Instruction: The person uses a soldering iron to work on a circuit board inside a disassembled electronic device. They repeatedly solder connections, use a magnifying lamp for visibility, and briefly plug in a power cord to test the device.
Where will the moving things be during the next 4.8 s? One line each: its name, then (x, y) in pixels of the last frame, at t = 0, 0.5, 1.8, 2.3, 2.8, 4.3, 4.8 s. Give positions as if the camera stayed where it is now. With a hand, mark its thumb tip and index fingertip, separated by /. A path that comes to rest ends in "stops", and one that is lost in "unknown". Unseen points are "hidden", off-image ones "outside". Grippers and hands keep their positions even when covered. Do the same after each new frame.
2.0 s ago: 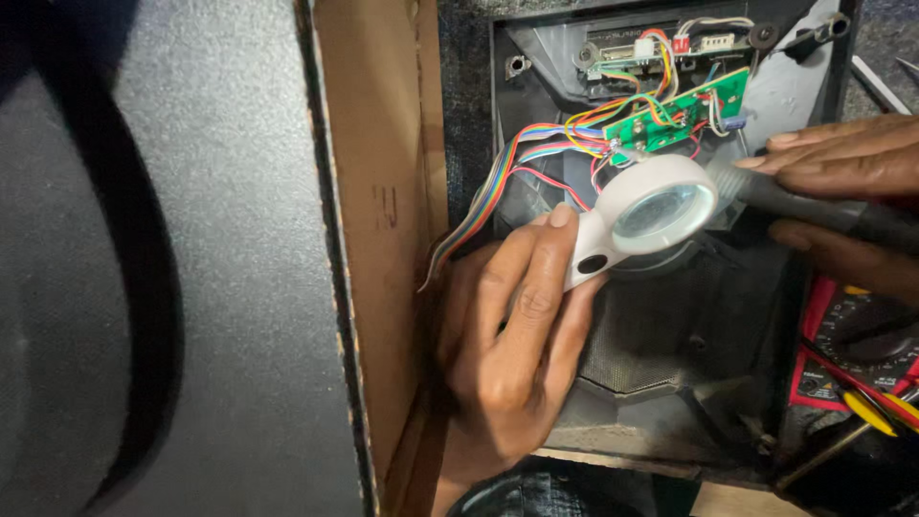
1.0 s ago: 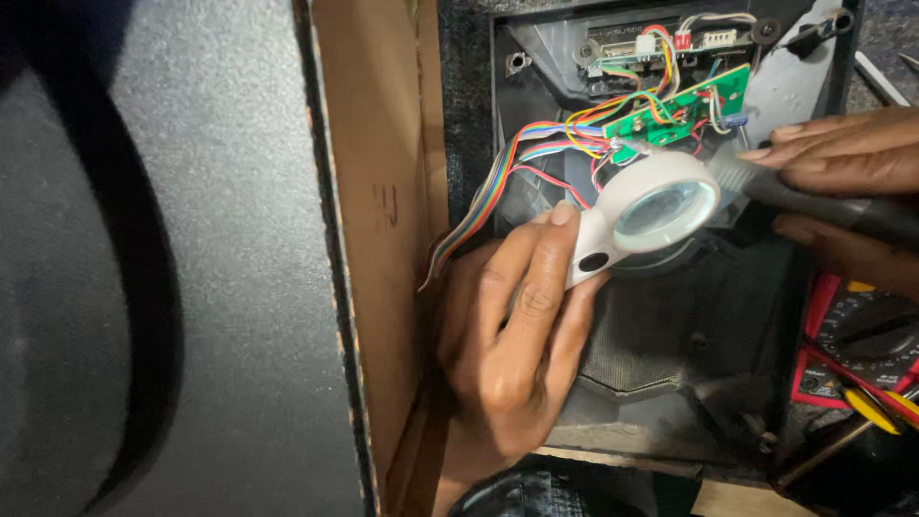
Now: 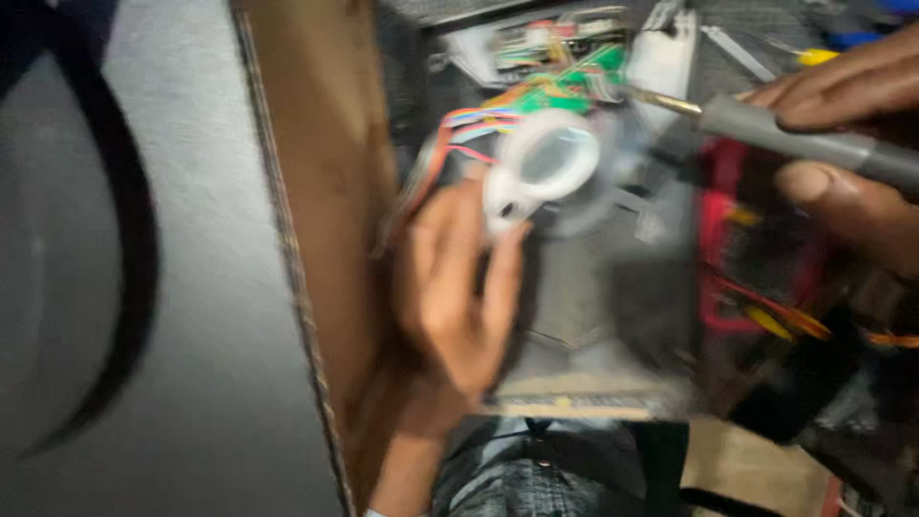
white handheld magnifier: (514, 198) (595, 198) outside hidden hidden (12, 114) (12, 114)
gray soldering iron: (826, 144) hidden outside outside outside (537, 3) (559, 8)
green circuit board with wires: (572, 83) (572, 83) (572, 83) (572, 83) (572, 83) outside (474, 10)
left hand: (514, 225)/(478, 172) (625, 244)/(591, 191) unknown
right hand: (787, 172)/(794, 133) outside outside (751, 505)/(782, 476) (750, 474)/(784, 448) outside outside

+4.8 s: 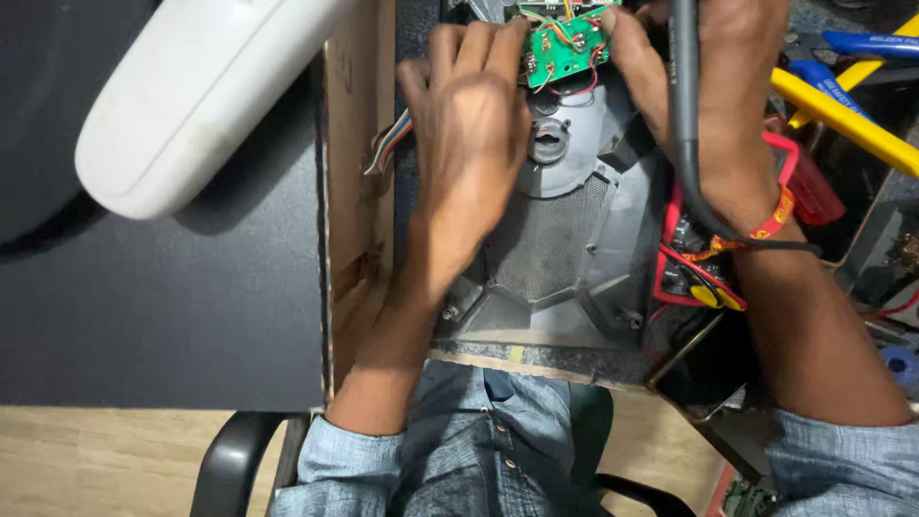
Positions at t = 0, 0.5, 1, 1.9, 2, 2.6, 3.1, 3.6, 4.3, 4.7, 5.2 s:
gray soldering iron: (684, 65) (736, 116) (665, 154) (651, 159) (649, 159) (654, 154) (657, 158) (651, 159) (646, 164) (650, 164) (686, 151)
green circuit board with wires: (566, 49) (553, 23) (541, 18) (553, 25) (552, 25) (553, 23) (561, 25) (556, 30) (551, 29) (553, 30) (560, 33)
left hand: (524, 101)/(521, 20) (527, 83)/(514, 13) (526, 82)/(516, 11) (535, 89)/(524, 19) (535, 87)/(524, 17) (538, 86)/(526, 19) (540, 88)/(527, 23) (538, 89)/(526, 24) (534, 89)/(521, 29) stops
right hand: (638, 33)/(646, 25) (672, 77)/(699, 52) (614, 141)/(637, 108) (605, 140)/(616, 109) (604, 137)/(616, 110) (609, 140)/(625, 99) (612, 147)/(619, 111) (610, 139)/(610, 113) (612, 142)/(597, 116) (619, 145)/(600, 118) (648, 147)/(662, 117)

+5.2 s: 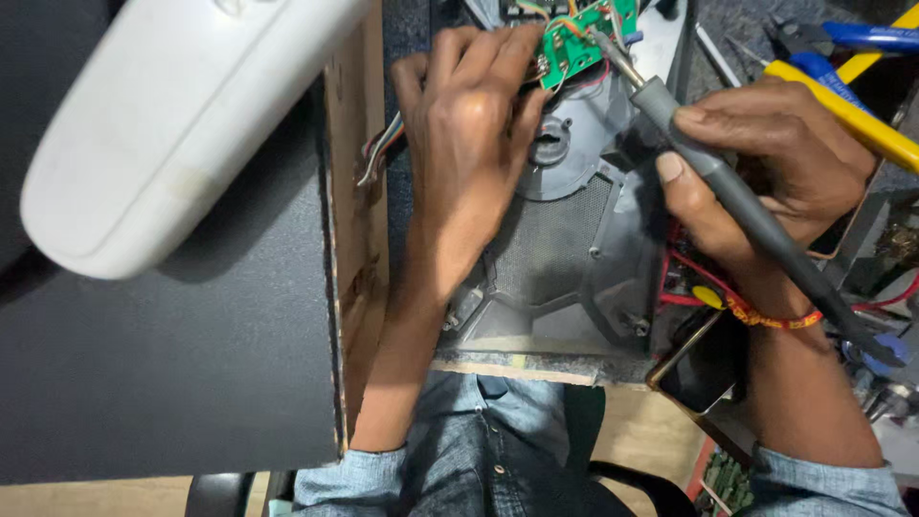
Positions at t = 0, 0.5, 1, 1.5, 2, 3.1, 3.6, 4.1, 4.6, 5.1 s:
gray soldering iron: (714, 172) (744, 159) (752, 172) (710, 132) (652, 95) (675, 117) (748, 177) (705, 176) (691, 176) (692, 186)
green circuit board with wires: (586, 40) (597, 57) (607, 67) (613, 71) (599, 63) (588, 57) (596, 54) (596, 53) (583, 58) (588, 62)
left hand: (544, 94)/(538, 22) (544, 116)/(536, 27) (507, 118)/(538, 67) (550, 89)/(554, 62) (555, 107)/(566, 65) (549, 70)/(546, 55) (542, 76)/(540, 54) (540, 80)/(537, 54) (545, 86)/(539, 59) (547, 88)/(543, 63)
right hand: (672, 164)/(690, 132) (693, 140)/(726, 112) (705, 140)/(736, 113) (653, 103)/(677, 78) (614, 95)/(635, 52) (634, 91)/(650, 65) (662, 153)/(695, 123) (645, 166)/(670, 125) (638, 163)/(655, 128) (637, 156)/(651, 129)

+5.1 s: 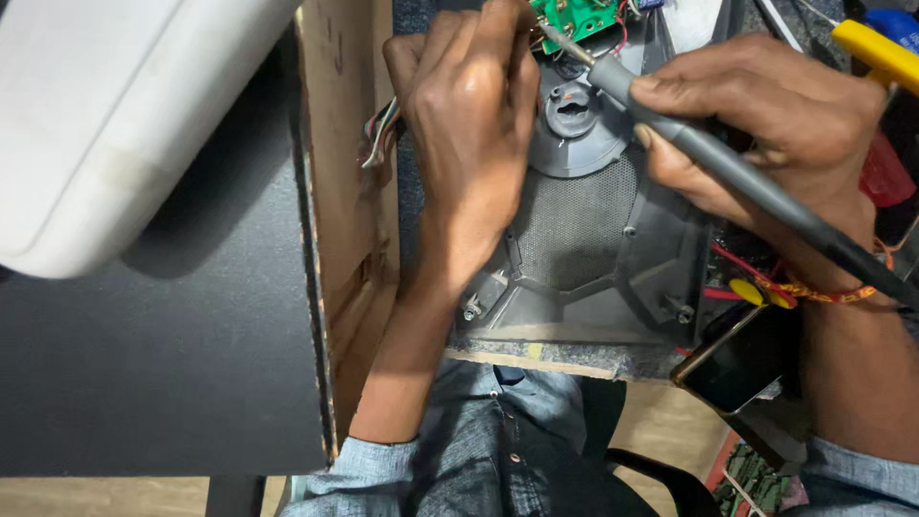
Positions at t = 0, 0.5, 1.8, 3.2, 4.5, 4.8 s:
gray soldering iron: (704, 148) (697, 148) (710, 152) (724, 146) (698, 151) (695, 154)
left hand: (534, 52)/(525, 24) (533, 50)/(522, 22) (538, 57)/(533, 14) stops
right hand: (639, 119)/(653, 87) (630, 126)/(649, 85) (648, 135)/(659, 92) (651, 141)/(677, 86) (648, 122)/(657, 87) (635, 142)/(650, 100)

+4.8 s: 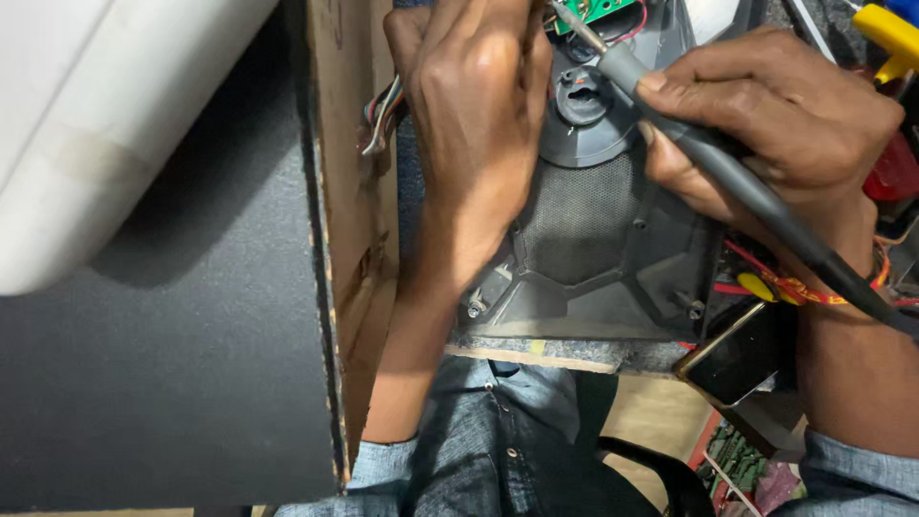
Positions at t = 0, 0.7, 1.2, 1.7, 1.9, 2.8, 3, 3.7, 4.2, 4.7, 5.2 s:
gray soldering iron: (704, 151) (747, 145) (735, 142) (802, 144) (863, 121) outside outside outside (898, 381) (867, 496) outside
green circuit board with wires: (592, 10) (582, 8) (586, 2) outside outside outside outside outside outside outside outside
left hand: (548, 29)/outside (542, 20)/outside (542, 16)/outside outside outside outside outside outside outside outside outside
right hand: (642, 137)/(661, 94) (692, 129)/(726, 82) (688, 131)/(724, 84) (718, 112)/(771, 69) (753, 60)/(815, 26) outside outside outside outside (909, 472)/outside outside

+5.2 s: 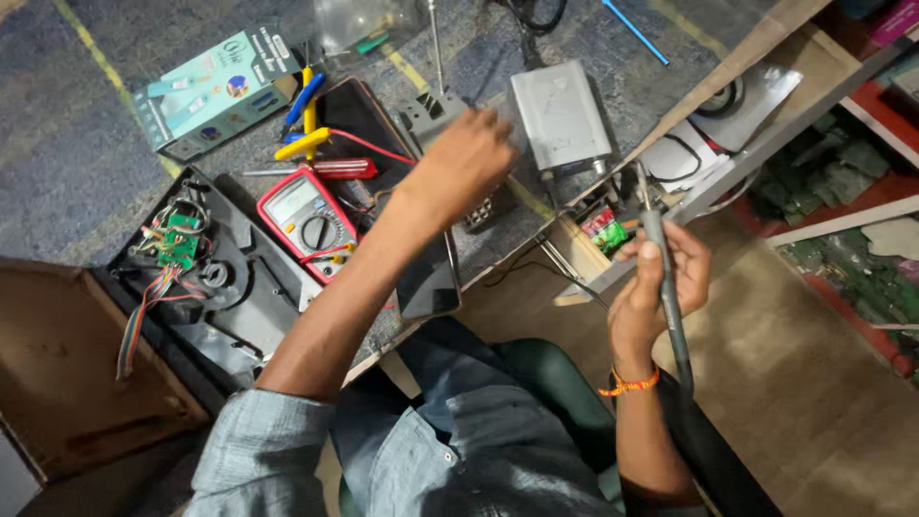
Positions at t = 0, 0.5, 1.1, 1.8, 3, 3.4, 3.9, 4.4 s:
gray soldering iron: (665, 280) (572, 252) (524, 221) (544, 195) (519, 258) (274, 356) (156, 384) (181, 383)
green circuit board with wires: (179, 241) (179, 241) (179, 241) (179, 241) (179, 241) (179, 241) (241, 327) (252, 337)
left hand: (501, 162)/(505, 153) (464, 118)/(457, 74) (446, 155)/(439, 90) (444, 162)/(438, 88) (147, 412)/(124, 402) (159, 444)/(135, 438) (160, 447)/(133, 426) (137, 441)/(115, 439)
right hand: (649, 242)/(666, 225) (537, 220)/(549, 204) (490, 186)/(501, 174) (499, 182)/(497, 177) (518, 243)/(506, 245) (247, 367)/(241, 353) (163, 390)/(111, 401) (169, 386)/(136, 390)

